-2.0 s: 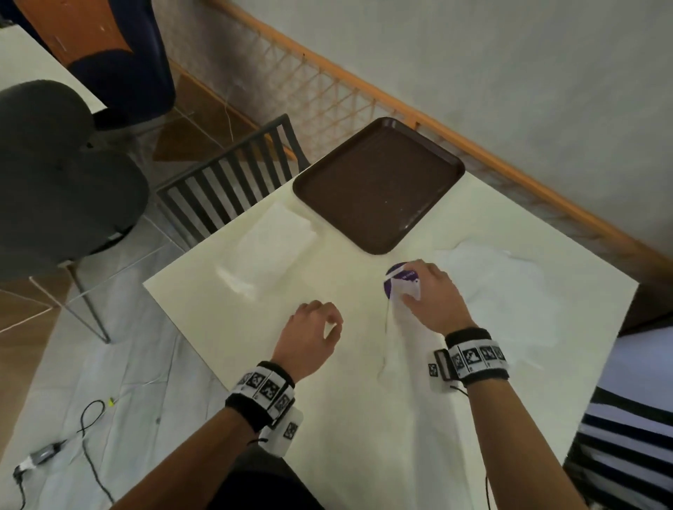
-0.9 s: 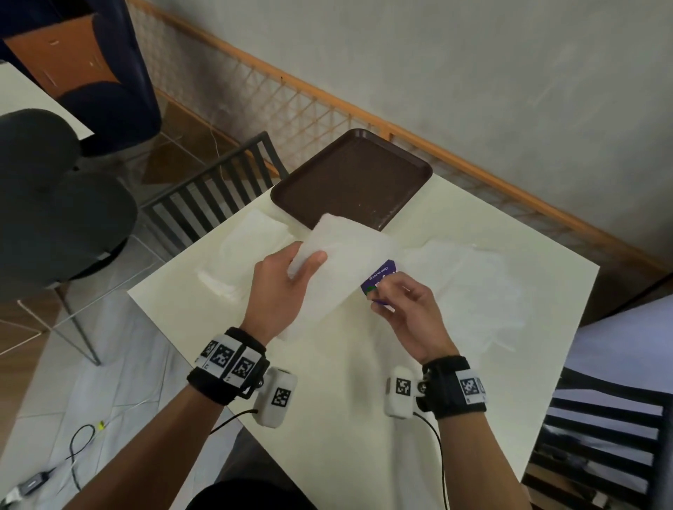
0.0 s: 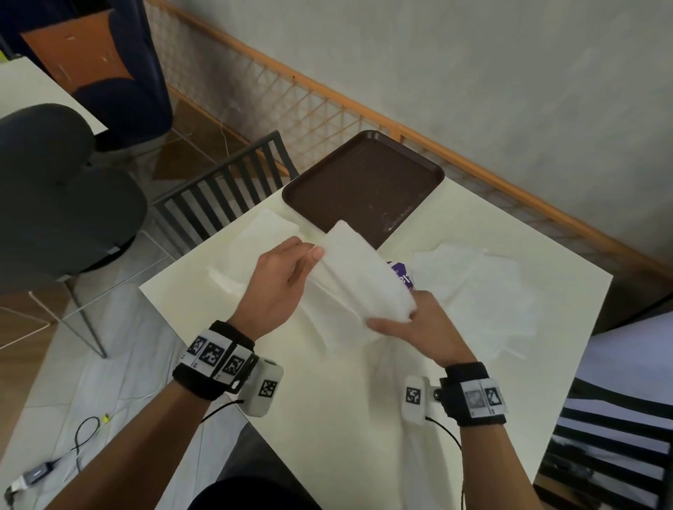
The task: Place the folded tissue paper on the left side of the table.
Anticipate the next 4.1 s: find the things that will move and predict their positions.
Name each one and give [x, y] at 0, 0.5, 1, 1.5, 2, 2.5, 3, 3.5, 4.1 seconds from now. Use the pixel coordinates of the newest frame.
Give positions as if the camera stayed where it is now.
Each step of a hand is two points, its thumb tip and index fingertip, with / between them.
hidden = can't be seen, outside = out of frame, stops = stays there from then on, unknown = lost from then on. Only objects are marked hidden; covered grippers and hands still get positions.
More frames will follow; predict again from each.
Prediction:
white tissue sheet: [352, 284] [345, 282] [359, 294] [324, 285] [256, 245] stops
white tissue sheet: hidden hidden hidden hidden hidden hidden hidden [397, 363] [385, 352]
left hand: [316, 249]/[302, 275] [313, 259]/[307, 273] [282, 272]/[301, 277] [260, 265]/[274, 262] [226, 253]/[225, 256] [235, 274]/[229, 264] [361, 335]/[357, 335] [389, 354]/[381, 331] [373, 352]/[363, 325]
right hand: [369, 321]/[374, 300] [377, 304]/[380, 275] [388, 291]/[394, 272] [376, 267]/[360, 261] [281, 224]/[277, 217] [280, 222]/[278, 217] [416, 344]/[428, 332] [394, 368]/[412, 347] [410, 357]/[409, 344]

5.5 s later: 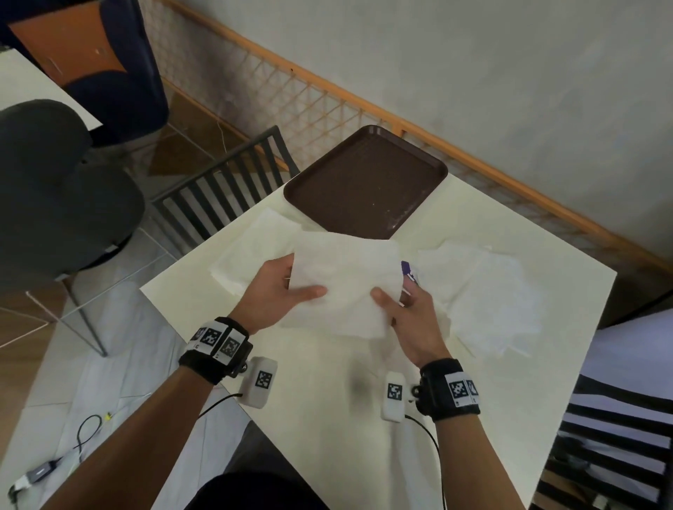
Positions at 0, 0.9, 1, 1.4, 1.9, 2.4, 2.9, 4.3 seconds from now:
white tissue sheet: [345, 284] [305, 282] [291, 275] [258, 241] [262, 249] [262, 249] [262, 249] hidden
white tissue sheet: hidden hidden hidden [429, 321] [429, 321] [401, 336] [394, 301] [271, 244]
left hand: [325, 288]/[321, 266] [244, 274]/[266, 271] [233, 272]/[255, 268] [235, 264]/[231, 262] [256, 275]/[251, 267] [366, 334]/[359, 316] [362, 296]/[362, 298] [230, 248]/[235, 255]
right hand: [375, 294]/[376, 280] [354, 262]/[339, 262] [332, 253]/[325, 252] [281, 213]/[278, 207] [314, 238]/[316, 230] [400, 322]/[402, 309] [436, 263]/[434, 263] [299, 225]/[304, 220]

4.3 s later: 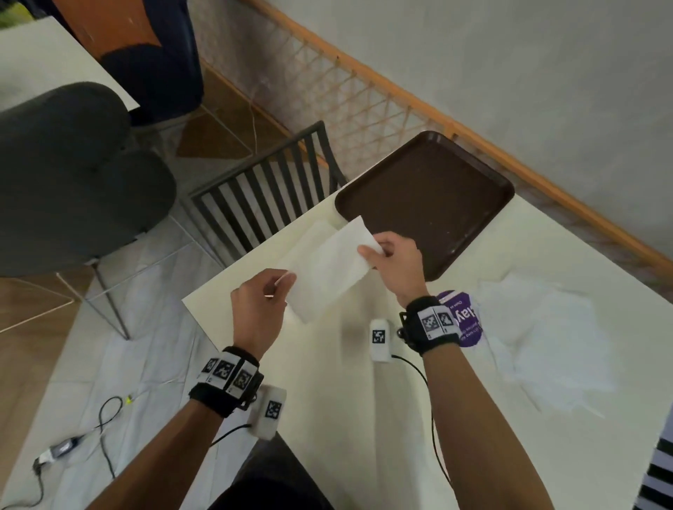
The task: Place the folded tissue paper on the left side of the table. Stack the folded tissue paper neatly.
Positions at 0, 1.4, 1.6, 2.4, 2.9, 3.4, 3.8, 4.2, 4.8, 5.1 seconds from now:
white tissue sheet: [330, 269] [313, 273] [313, 273] [313, 273] [313, 273] [313, 273] [313, 273] [313, 273] hidden hidden
loose pile of white tissues: [547, 339] [547, 339] [547, 339] [520, 387] [503, 422] [513, 452] stops
white tissue sheet: hidden hidden hidden hidden hidden [527, 401] [553, 384] [540, 397] [356, 254] [315, 259]
left hand: [288, 273]/[293, 281] [490, 328]/[488, 326] [504, 316]/[497, 304] [492, 336]/[498, 321] [487, 378]/[493, 345] [540, 384]/[532, 375] [558, 347]/[533, 353] [560, 354]/[546, 349] [350, 258]/[346, 212] [299, 263]/[313, 232]
right hand: [361, 249]/[365, 243] [497, 370]/[506, 350] [509, 362]/[519, 357] [537, 387]/[548, 390] [552, 400]/[576, 392] [526, 398]/[559, 369] [590, 391]/[602, 409] [635, 379]/[611, 371] [353, 289]/[356, 276] [307, 280]/[319, 271]

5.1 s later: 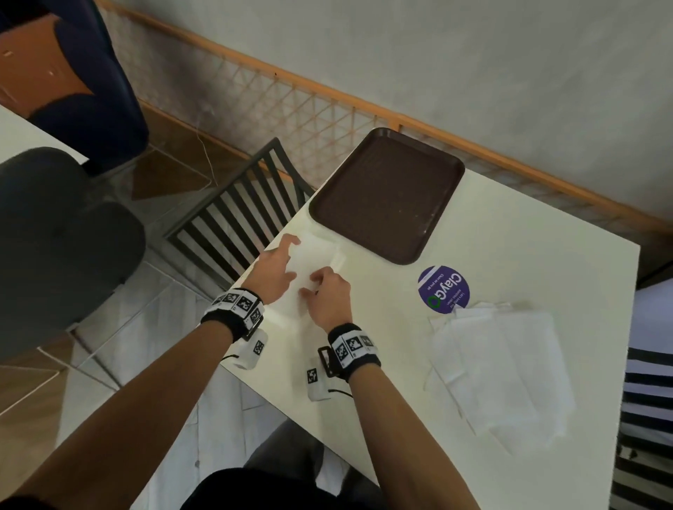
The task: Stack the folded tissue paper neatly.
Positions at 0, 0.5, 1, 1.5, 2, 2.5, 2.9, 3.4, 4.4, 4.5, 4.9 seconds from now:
white tissue sheet: hidden hidden [515, 371] [511, 369] [510, 346] [479, 312] [448, 322] [347, 291] [305, 281] stops
left hand: [291, 275]/[297, 244] [342, 308]/[343, 284] [415, 373]/[419, 362] [432, 357]/[436, 347] [490, 350]/[437, 299] [440, 323]/[439, 306] [395, 311]/[410, 301] [299, 297]/[317, 292] [375, 327]/[377, 326] [407, 341]/[410, 342] [480, 343]/[454, 318]
right hand: [303, 289]/[312, 278] [409, 293]/[418, 279] [491, 359]/[485, 314] [490, 355]/[476, 316] [513, 311]/[524, 320] [514, 317]/[509, 299] [487, 307]/[485, 299] [376, 268]/[374, 263] [436, 299]/[429, 292] [473, 319]/[465, 303] [492, 336]/[498, 326]

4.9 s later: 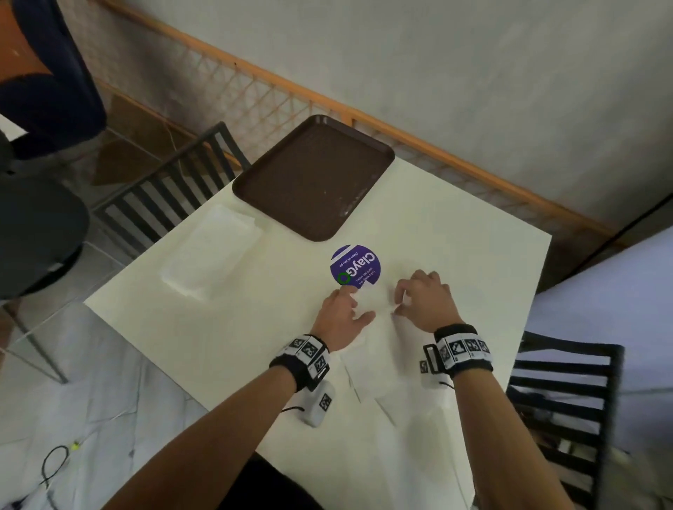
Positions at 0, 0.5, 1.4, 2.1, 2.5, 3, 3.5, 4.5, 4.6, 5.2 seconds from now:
white tissue sheet: [389, 331] [384, 307] [327, 267] [226, 228] [209, 241] [209, 247] stops
white tissue sheet: hidden hidden hidden hidden hidden hidden [381, 320] [354, 289] [352, 283] [310, 289]
left hand: [374, 315]/[357, 292] [363, 276]/[357, 275] [324, 259]/[332, 262] [208, 246]/[193, 217] [184, 253]/[180, 231] [256, 281]/[257, 270] [350, 326]/[342, 311] [321, 284]/[322, 274] [311, 273]/[317, 266] [254, 265]/[274, 273]
right hand: [392, 311]/[399, 301] [400, 297]/[409, 286] [322, 297]/[328, 275] [236, 242]/[243, 224] [211, 250]/[220, 239] [320, 272]/[326, 261] [389, 318]/[408, 290] [374, 295]/[376, 280] [376, 296]/[376, 282] [340, 273]/[348, 271]

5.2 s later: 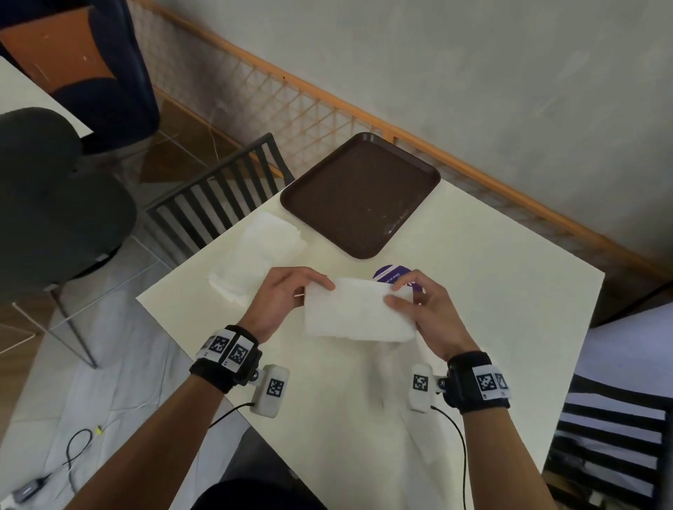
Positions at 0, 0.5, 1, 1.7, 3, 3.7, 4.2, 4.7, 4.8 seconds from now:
white tissue sheet: [360, 309] [254, 250] [256, 253] [256, 253] [256, 253] [256, 253] hidden hidden hidden
white tissue sheet: hidden hidden hidden [434, 352] [384, 311] [326, 300] [258, 249] stops
left hand: [307, 280]/[327, 290] [231, 265]/[224, 257] [248, 281]/[238, 268] [412, 390]/[392, 352] [342, 295]/[350, 283] [279, 266]/[297, 274] [231, 266]/[226, 258] [242, 278]/[244, 268] [265, 288]/[269, 281]
right hand: [391, 296]/[398, 294] [274, 218]/[273, 216] [287, 229]/[286, 221] [435, 355]/[469, 330] [425, 309]/[425, 304] [377, 291]/[374, 284] [286, 221]/[275, 219] [296, 235]/[288, 231] [321, 257]/[315, 253]

